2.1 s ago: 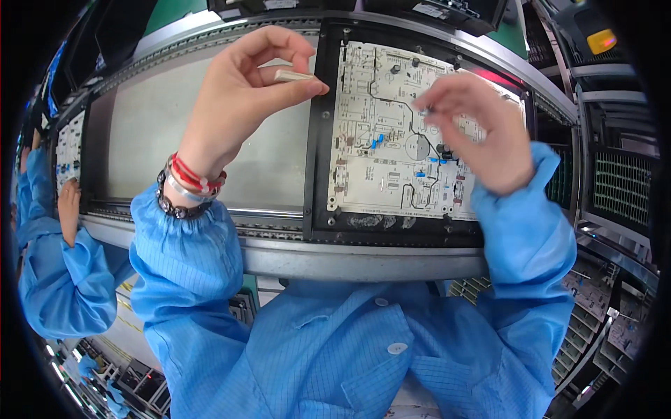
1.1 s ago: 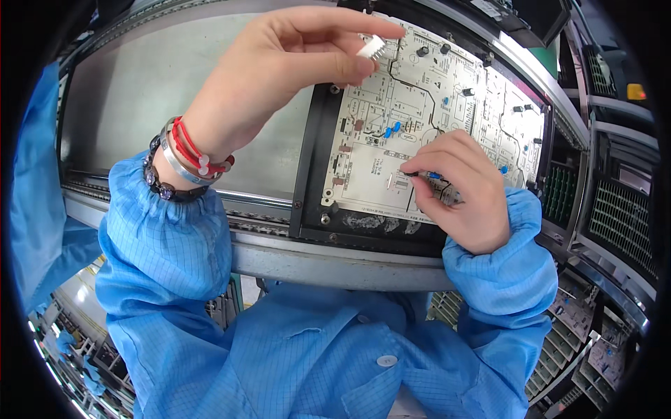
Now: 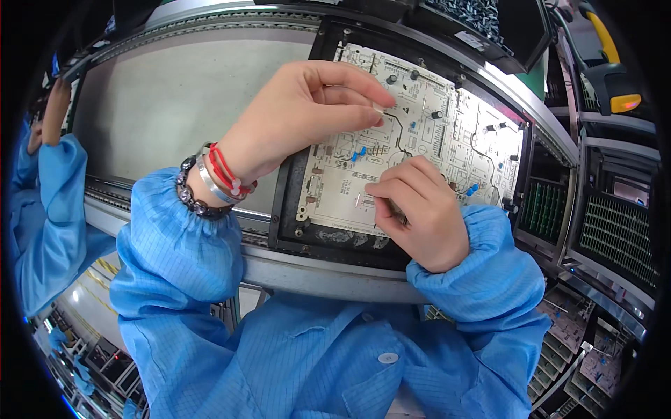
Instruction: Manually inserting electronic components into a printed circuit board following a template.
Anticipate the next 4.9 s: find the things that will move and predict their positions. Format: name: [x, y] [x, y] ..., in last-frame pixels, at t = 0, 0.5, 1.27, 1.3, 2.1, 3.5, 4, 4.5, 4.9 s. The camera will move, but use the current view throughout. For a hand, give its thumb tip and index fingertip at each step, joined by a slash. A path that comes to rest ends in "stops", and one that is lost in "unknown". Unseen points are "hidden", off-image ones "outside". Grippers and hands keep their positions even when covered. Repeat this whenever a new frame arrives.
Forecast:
white pin connector: [379, 109] [409, 128] hidden hidden hidden hidden hidden hidden hidden
white pin connector: hidden hidden hidden hidden hidden [468, 159] [519, 181] [544, 176] [543, 166]
left hand: [370, 123]/[384, 107] [391, 143]/[410, 116] [413, 155]/[448, 131] [426, 157]/[460, 137] [379, 10]/outside [461, 177]/[478, 142] [510, 189]/[524, 178] [541, 175]/[547, 166] [546, 159]/[547, 146]
right hand: [385, 202]/[375, 190] [521, 49]/[511, 26] [476, 125]/[473, 120] [491, 151]/[489, 146] [559, 83]/[557, 70] [468, 223]/[472, 216] [554, 178]/[547, 158] [569, 170]/[561, 153] [570, 169]/[561, 155]

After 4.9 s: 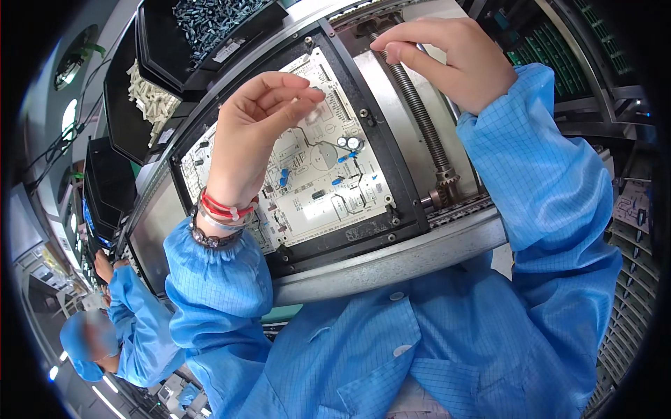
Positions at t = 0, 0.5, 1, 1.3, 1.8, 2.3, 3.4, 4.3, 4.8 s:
white pin connector: [313, 111] [320, 111] [323, 129] [322, 126] [326, 132] [314, 145] [295, 146] hidden hidden
white printed circuit board: [283, 160] [283, 160] [283, 160] [283, 160] [283, 160] [283, 160] [283, 160] [283, 160] [253, 170]
black board carrier pallet: [287, 162] [287, 162] [287, 162] [287, 162] [287, 162] [287, 162] [287, 162] [287, 162] [256, 173]
left hand: [306, 105]/[307, 85] [317, 123]/[321, 102] [321, 137]/[322, 113] [322, 140]/[324, 113] [325, 148]/[330, 118] [311, 156]/[317, 135] [293, 153]/[296, 138] [295, 163]/[300, 148] [222, 323]/[215, 317]
right hand: [393, 52]/[381, 43] [392, 57]/[382, 49] [388, 77]/[380, 67] [390, 83]/[381, 69] [414, 94]/[410, 92] [409, 106]/[410, 107] [408, 99]/[407, 99] [407, 91]/[398, 85] [343, 106]/[376, 110]

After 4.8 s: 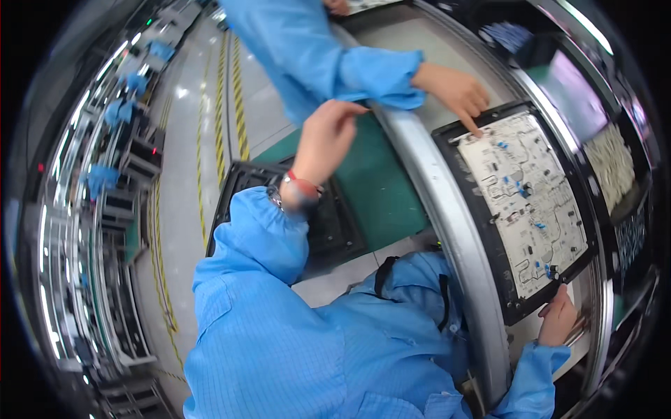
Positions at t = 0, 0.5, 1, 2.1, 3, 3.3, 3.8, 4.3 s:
white printed circuit board: [523, 201] [529, 177] [529, 177] [529, 177] hidden hidden hidden hidden
black board carrier pallet: [521, 204] [528, 182] [528, 182] [528, 182] hidden hidden hidden hidden
black board carrier pallet: [283, 215] [294, 280] outside [537, 408] [542, 416] [543, 412] stops
left hand: [350, 122]/[361, 114] [239, 236]/[234, 241] [330, 382]/[317, 380] [560, 367]/[561, 364] [563, 381]/[559, 384] [562, 377]/[559, 382] stops
right hand: [565, 284]/[550, 301] [551, 328]/[541, 318] [545, 395]/[545, 375] outside unknown

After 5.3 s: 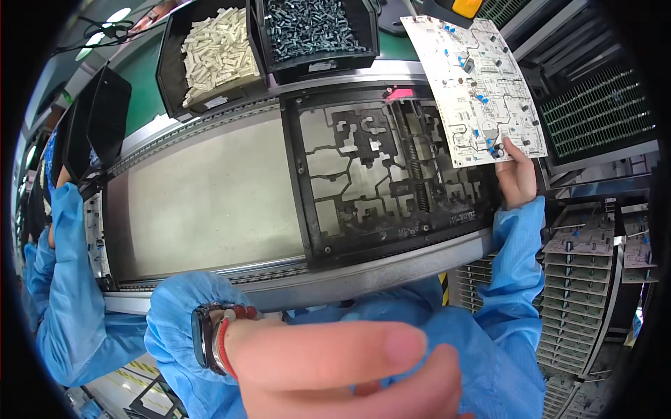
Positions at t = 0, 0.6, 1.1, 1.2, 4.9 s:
white printed circuit board: [479, 92] [482, 56] [501, 64] [510, 79] hidden
left hand: [425, 405]/[458, 396] [398, 412]/[414, 413] [378, 401]/[385, 411] [357, 372]/[371, 381] outside
right hand: [508, 139]/[510, 122] [492, 80]/[485, 75] [509, 107]/[508, 93] [520, 131]/[520, 115] [127, 194]/[115, 189]

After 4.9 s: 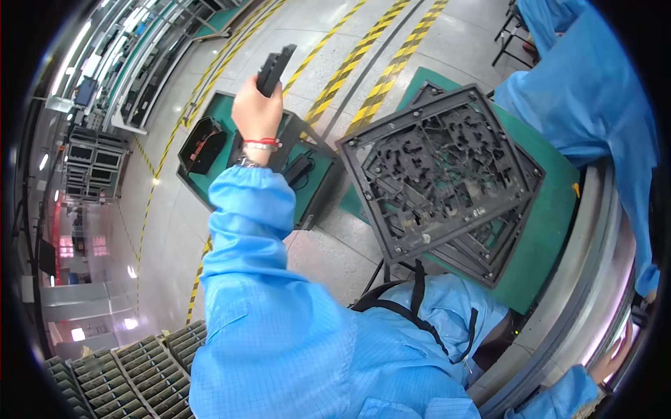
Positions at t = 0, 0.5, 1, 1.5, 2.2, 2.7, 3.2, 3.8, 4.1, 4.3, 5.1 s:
black board carrier pallet: [262, 100] [436, 148] [450, 171] stops
left hand: [277, 86]/[260, 79] [496, 197]/[505, 173] [254, 112]/[244, 98] [237, 135]/[240, 130] [540, 374]/[560, 384] [539, 397]/[561, 394] [523, 409]/[528, 417] [525, 409]/[530, 414] [523, 407]/[529, 414] [523, 409]/[530, 415] [524, 413]/[531, 414]

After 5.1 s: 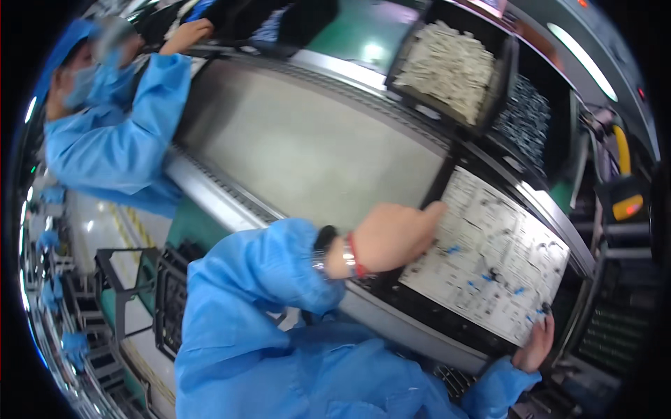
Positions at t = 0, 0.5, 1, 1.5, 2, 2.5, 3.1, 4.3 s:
left hand: [431, 234]/[442, 211] [431, 232]/[449, 226] [391, 288]/[420, 271] [369, 288]/[408, 272] [390, 274]/[416, 264] [449, 173]/[483, 171] [447, 183]/[469, 187] [471, 105]/[476, 104]
right hand: [536, 326]/[545, 311] [514, 323]/[538, 310] [477, 340]/[489, 316] [476, 327]/[477, 317] [500, 350]/[511, 331] [550, 314]/[550, 300] [516, 208]/[519, 208] [532, 143]/[530, 131]

